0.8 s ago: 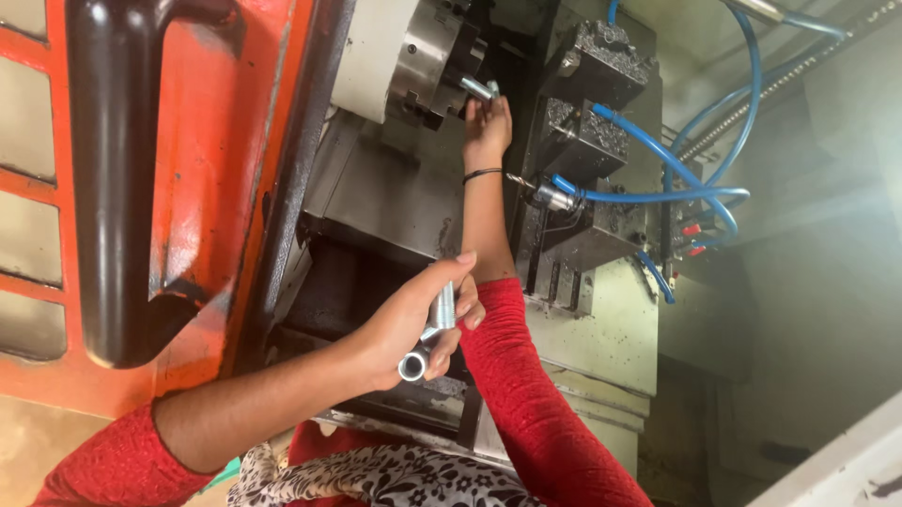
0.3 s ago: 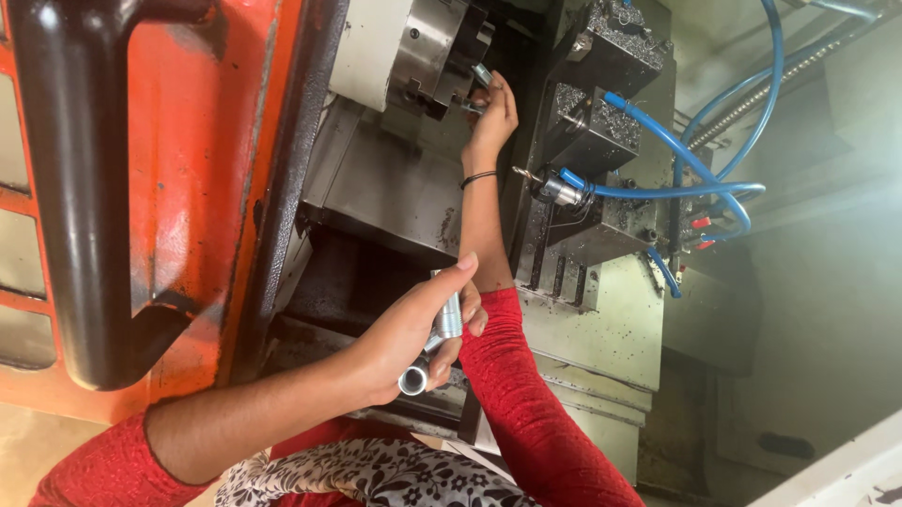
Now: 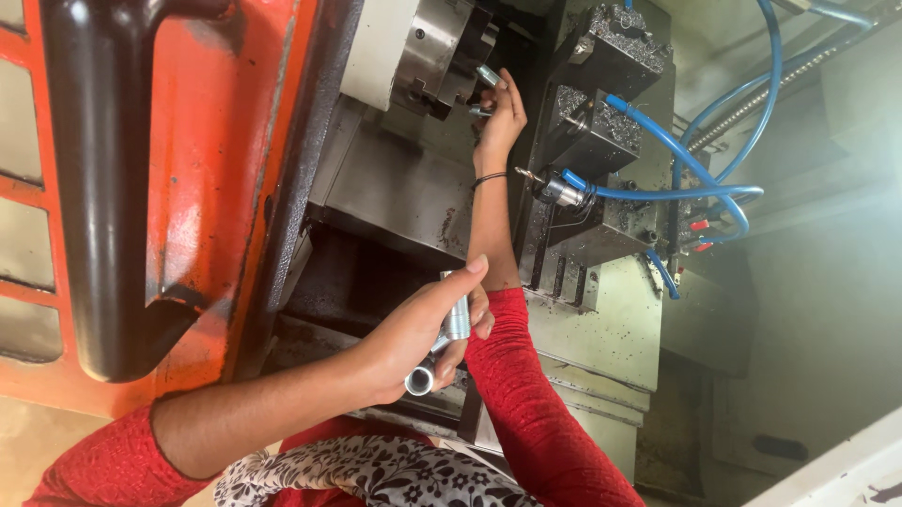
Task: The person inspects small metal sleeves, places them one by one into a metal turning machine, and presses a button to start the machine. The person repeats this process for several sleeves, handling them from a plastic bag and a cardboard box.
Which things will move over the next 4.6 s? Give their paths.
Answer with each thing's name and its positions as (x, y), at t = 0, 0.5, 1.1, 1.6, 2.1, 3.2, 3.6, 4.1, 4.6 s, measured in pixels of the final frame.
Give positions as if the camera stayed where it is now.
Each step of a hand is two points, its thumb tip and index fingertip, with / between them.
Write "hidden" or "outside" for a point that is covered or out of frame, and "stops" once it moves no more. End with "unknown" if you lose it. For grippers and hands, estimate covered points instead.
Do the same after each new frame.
small silver metal sleeve: (479, 110) (477, 113) hidden hidden (825, 458) outside outside outside outside
small silver metal sleeve: (488, 76) (487, 80) (480, 78) (485, 105) stops
small silver metal sleeve: (457, 314) (458, 326) (452, 358) (454, 338) (424, 434) outside outside outside outside
handful of silver metal sleeves: (426, 372) (425, 384) (412, 419) (422, 393) (400, 470) outside outside outside outside
left hand: (474, 260)/(466, 323) (474, 272)/(469, 334) (473, 306)/(468, 368) (467, 289)/(462, 343) (432, 409)/(433, 441) (464, 506)/outside outside outside outside
right hand: (502, 82)/(502, 67) (506, 79)/(494, 79) (498, 78)/(485, 94) (482, 123)/(499, 111) (858, 477)/(859, 461) outside outside outside outside

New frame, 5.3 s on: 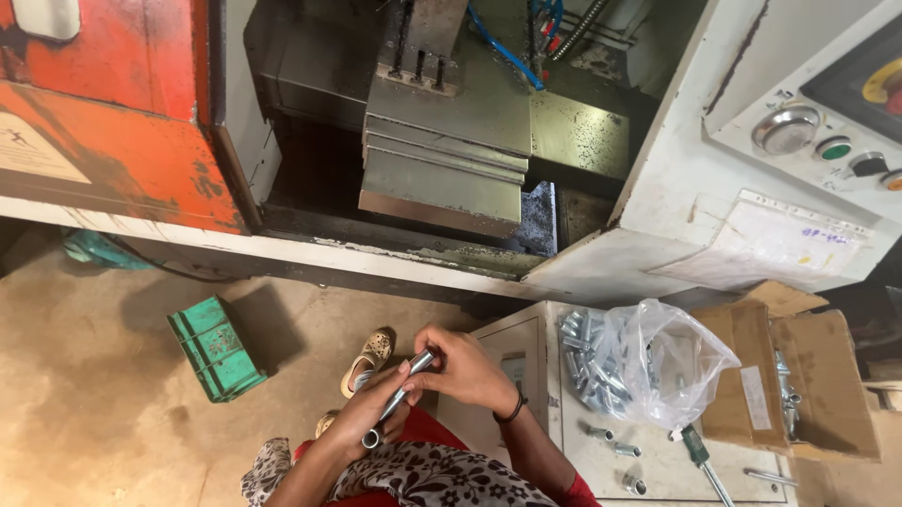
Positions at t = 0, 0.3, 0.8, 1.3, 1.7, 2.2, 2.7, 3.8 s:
small silver metal sleeve: (421, 362) (413, 359) (409, 347) (407, 340) (429, 290) (410, 33) outside outside
handful of silver metal sleeves: (382, 421) (378, 414) (365, 402) (369, 386) (362, 339) hidden hidden hidden
left hand: (403, 362)/(416, 386) (390, 356)/(404, 383) (364, 370)/(369, 364) (362, 371)/(371, 348) (358, 323)/(370, 308) outside (372, 82)/(386, 61) (380, 97)/(390, 77)
right hand: (405, 385)/(420, 356) (402, 376)/(404, 358) (398, 363)/(401, 340) (400, 355)/(400, 334) (420, 298)/(418, 275) (412, 33)/(418, 24) outside outside

